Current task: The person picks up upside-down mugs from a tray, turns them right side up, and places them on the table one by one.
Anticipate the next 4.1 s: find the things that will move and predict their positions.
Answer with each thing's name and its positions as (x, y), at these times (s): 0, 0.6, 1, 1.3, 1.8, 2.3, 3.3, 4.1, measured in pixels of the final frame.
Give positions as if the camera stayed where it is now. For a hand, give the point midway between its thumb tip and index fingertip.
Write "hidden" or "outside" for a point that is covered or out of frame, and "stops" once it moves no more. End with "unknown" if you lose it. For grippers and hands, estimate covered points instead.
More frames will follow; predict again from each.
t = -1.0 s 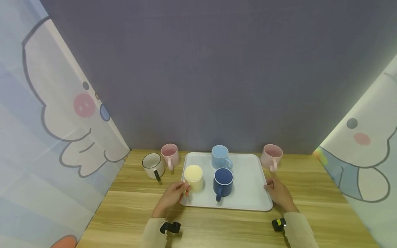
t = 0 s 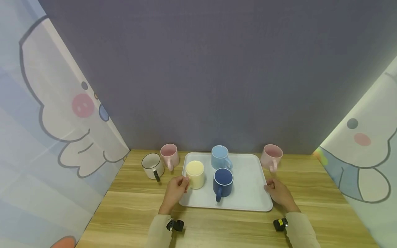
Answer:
yellow mug: (195, 174) (194, 167) (193, 160) (194, 158) (194, 154) (195, 152) (200, 153) (202, 156)
left hand: (187, 185) (185, 178) (184, 170) (184, 167) (182, 162) (183, 160) (189, 165) (191, 167)

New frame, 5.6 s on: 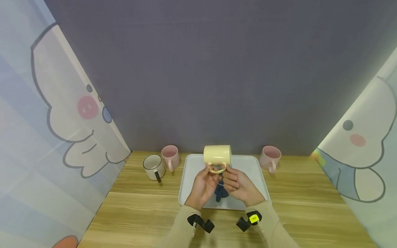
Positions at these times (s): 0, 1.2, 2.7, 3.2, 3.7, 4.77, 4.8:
yellow mug: (217, 156) (264, 165) (288, 173) stops
left hand: (210, 169) (181, 184) (180, 189) stops
right hand: (228, 169) (271, 178) (293, 185) (293, 185) (271, 174) (230, 169) (230, 169)

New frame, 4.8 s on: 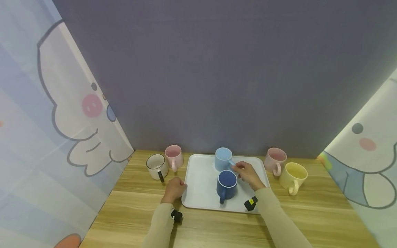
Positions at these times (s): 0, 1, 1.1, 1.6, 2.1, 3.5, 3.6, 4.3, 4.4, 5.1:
light blue mug: (223, 159) (226, 160) (227, 161) (228, 161) (231, 158) (233, 150) (233, 150) (225, 151) (223, 153) (220, 158)
left hand: (182, 190) (183, 190) (183, 190) (183, 190) (183, 190) (183, 189) (184, 188) (217, 169) (218, 169) (217, 175)
right hand: (234, 170) (233, 171) (233, 170) (235, 170) (240, 167) (245, 163) (246, 163) (238, 166) (237, 167) (232, 173)

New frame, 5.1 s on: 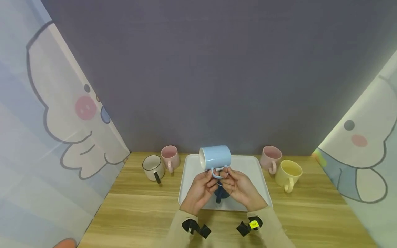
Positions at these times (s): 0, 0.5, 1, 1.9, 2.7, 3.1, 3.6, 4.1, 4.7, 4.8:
light blue mug: (215, 158) (204, 157) (183, 162) (171, 175) (169, 178) stops
left hand: (213, 175) (201, 175) (180, 179) (165, 191) (163, 194) (163, 189) (214, 198) (223, 199) (221, 196) (220, 195)
right hand: (228, 172) (250, 178) (269, 192) stops

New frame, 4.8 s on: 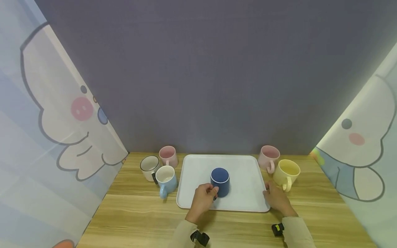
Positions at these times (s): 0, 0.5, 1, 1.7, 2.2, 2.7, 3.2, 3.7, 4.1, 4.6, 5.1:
dark blue mug: (220, 183) (220, 175) (218, 167) (219, 163) (220, 161) (219, 160) (223, 161) (227, 162) (241, 162) (258, 167) (269, 173)
left hand: (218, 195) (217, 189) (215, 180) (214, 176) (214, 175) (213, 174) (217, 176) (223, 181) (199, 183) (190, 190) (188, 198)
right hand: (268, 193) (268, 193) (268, 193) (268, 193) (253, 189) (234, 182) (233, 178) (236, 178) (248, 180) (261, 185) (273, 191)

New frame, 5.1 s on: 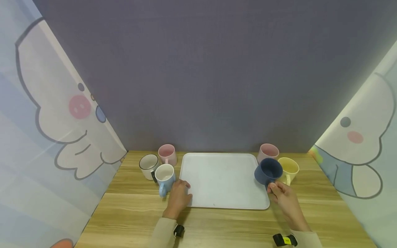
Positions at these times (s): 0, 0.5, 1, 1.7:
dark blue mug: (269, 172) (275, 177) (278, 181) (279, 182)
right hand: (272, 189) (281, 193) (286, 198) (287, 196)

